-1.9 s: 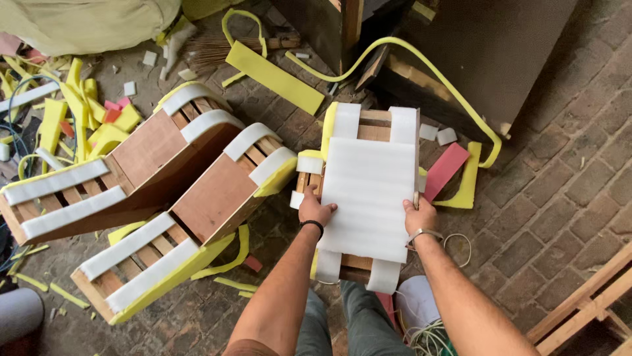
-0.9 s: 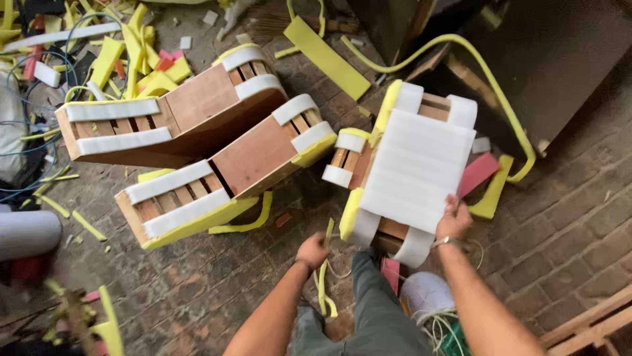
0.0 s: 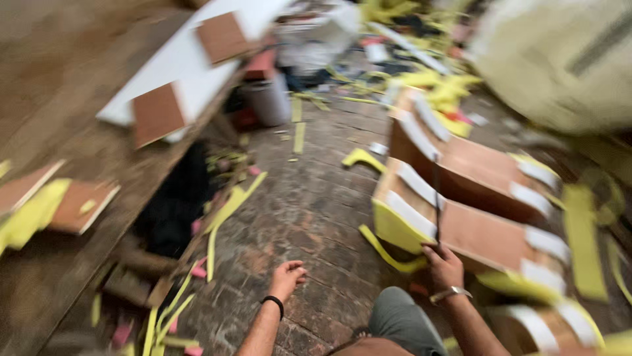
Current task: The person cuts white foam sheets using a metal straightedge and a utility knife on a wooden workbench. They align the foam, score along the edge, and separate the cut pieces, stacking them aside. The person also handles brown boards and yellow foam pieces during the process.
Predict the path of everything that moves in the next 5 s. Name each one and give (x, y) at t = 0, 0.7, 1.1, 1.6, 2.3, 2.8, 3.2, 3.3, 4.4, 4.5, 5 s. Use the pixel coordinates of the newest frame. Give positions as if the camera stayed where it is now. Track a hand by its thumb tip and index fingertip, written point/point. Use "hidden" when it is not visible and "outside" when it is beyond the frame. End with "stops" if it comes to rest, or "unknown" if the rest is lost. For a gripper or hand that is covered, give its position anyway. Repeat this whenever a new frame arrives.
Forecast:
long thin metal blade: (437, 206) (307, 158) (254, 130) (199, 101) (187, 95) (139, 164) (122, 193) (123, 197) (98, 197) stops
reddish-brown plywood board: (158, 115) (158, 115) (158, 115) (158, 115) (176, 121) (167, 117) stops
left hand: (303, 268)/(303, 262) (257, 232)/(256, 229) (198, 194)/(201, 192) (157, 157)/(147, 160) (180, 172)/(175, 184) (150, 220)/(151, 223) (111, 277)/(114, 276) (102, 287)/(105, 286) outside outside outside
right hand: (426, 247)/(423, 243) (327, 196)/(323, 196) (265, 161)/(263, 158) (224, 125)/(221, 128) (214, 114)/(210, 118) (173, 164)/(173, 165) (156, 197)/(159, 195) (155, 200)/(156, 196) (122, 261)/(120, 257) (134, 269)/(131, 265) (105, 303)/(100, 303)

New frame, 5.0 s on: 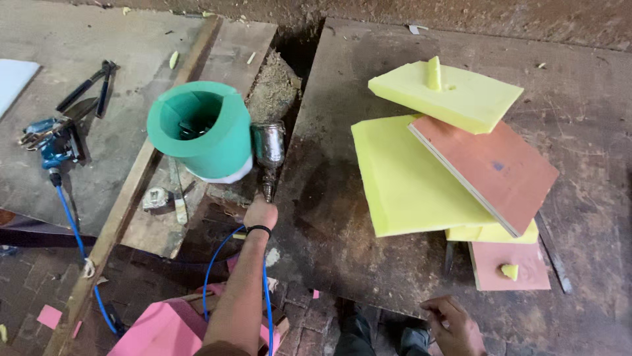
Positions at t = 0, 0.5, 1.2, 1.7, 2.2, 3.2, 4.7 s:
metal glue spray gun: (270, 158) (284, 97) outside outside outside outside outside
blue air hose: (268, 297) (272, 274) (539, 347) outside outside outside outside
left hand: (267, 202)/(262, 200) (284, 161)/(278, 156) (532, 355)/(538, 327) outside outside outside outside
right hand: (429, 314)/(426, 306) (419, 312)/(417, 302) outside outside outside outside outside

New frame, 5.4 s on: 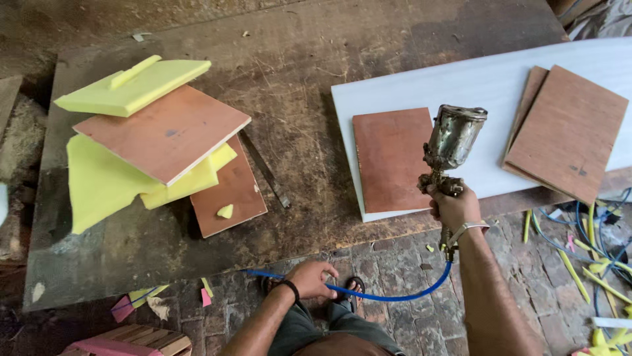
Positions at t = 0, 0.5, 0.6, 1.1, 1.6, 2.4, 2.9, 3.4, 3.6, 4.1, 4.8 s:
metal glue spray gun: (449, 153) (326, 167) (284, 181) (259, 184) stops
reddish-brown plywood board: (395, 160) (395, 160) (395, 160) (395, 160) (395, 160) (410, 170) (419, 134) (400, 166) (397, 168) stops
blue air hose: (370, 297) (285, 306) (270, 313) (273, 324) (233, 333) stops
left hand: (333, 299)/(335, 277) (234, 312)/(238, 295) (212, 317)/(217, 302) (215, 274)/(216, 265) (295, 214)/(290, 210) (358, 200)/(362, 188) (355, 146)/(351, 143) (354, 182)/(347, 179) (353, 186)/(346, 180) stops
right hand: (432, 189)/(437, 188) (318, 213)/(334, 192) (286, 217)/(305, 196) (269, 228)/(293, 196) (405, 192)/(402, 184) (455, 192)/(447, 181) (456, 141)/(452, 131) (430, 168)/(431, 162) stops

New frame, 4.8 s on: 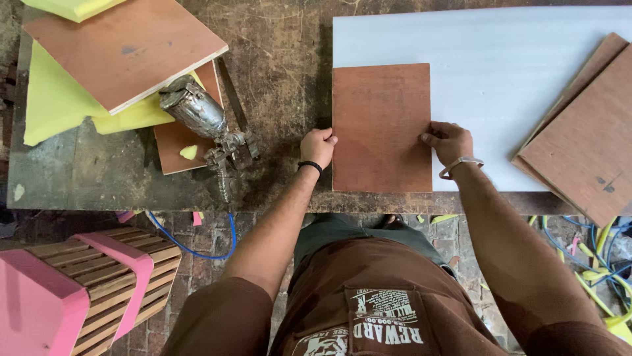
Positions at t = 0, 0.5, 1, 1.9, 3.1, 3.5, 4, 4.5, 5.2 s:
left hand: (335, 137)/(330, 128) (334, 140)/(328, 130) (333, 140)/(329, 131) (335, 140)/(332, 132) (350, 121)/(341, 99) (350, 114)/(346, 93) (353, 118)/(346, 94) (344, 139)/(336, 133) (346, 141)/(339, 139)
right hand: (423, 136)/(429, 126) (423, 139)/(427, 128) (425, 134)/(428, 125) (426, 136)/(431, 129) (434, 127)/(435, 121) (436, 121)/(438, 118) (435, 122)/(437, 119) (434, 125)/(438, 122) (431, 126)/(434, 123)

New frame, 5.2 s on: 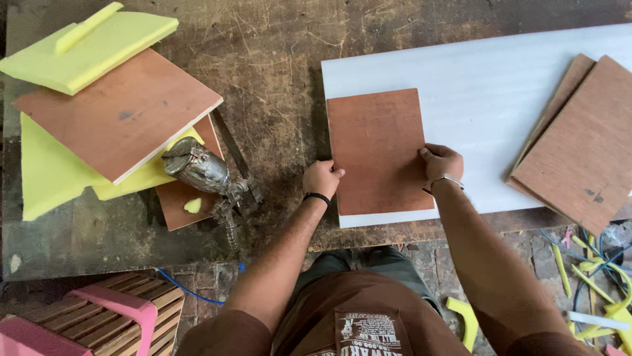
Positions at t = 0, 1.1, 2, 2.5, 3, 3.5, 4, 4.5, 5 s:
long thin metal blade: (236, 155) (236, 155) (236, 155) (241, 144) (345, 124) (439, 81) (428, 68) (429, 84) (437, 158)
left hand: (342, 171)/(334, 169) (350, 149)/(345, 119) (287, 201)/(276, 185) (287, 185)/(270, 168) (338, 175)/(344, 157) (412, 141)/(403, 112) (409, 146)/(402, 113) (407, 146)/(403, 113) (408, 141)/(403, 110)
right hand: (423, 150)/(425, 146) (391, 166)/(390, 151) (387, 171)/(391, 150) (386, 170)/(389, 151) (355, 177)/(358, 161) (423, 145)/(434, 121) (415, 124)/(419, 102) (416, 130)/(419, 107) (429, 208)/(430, 183)

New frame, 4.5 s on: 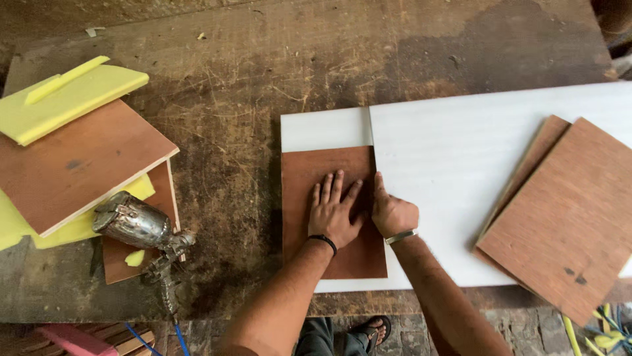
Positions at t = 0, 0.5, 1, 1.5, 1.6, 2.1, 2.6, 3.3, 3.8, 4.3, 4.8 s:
long thin metal blade: (374, 156) (381, 234) (400, 339) (382, 198) (378, 166) (374, 126) (375, 166) (398, 306) (408, 320) (378, 143) (385, 223)
right hand: (377, 196)/(378, 172) (390, 284)/(390, 256) outside (389, 260)/(395, 233) (383, 221)/(388, 196) (377, 182)/(381, 156) (381, 208)/(380, 180) (403, 342)/(406, 310) outside/(423, 355) (380, 195)/(383, 171) (391, 275)/(391, 239)

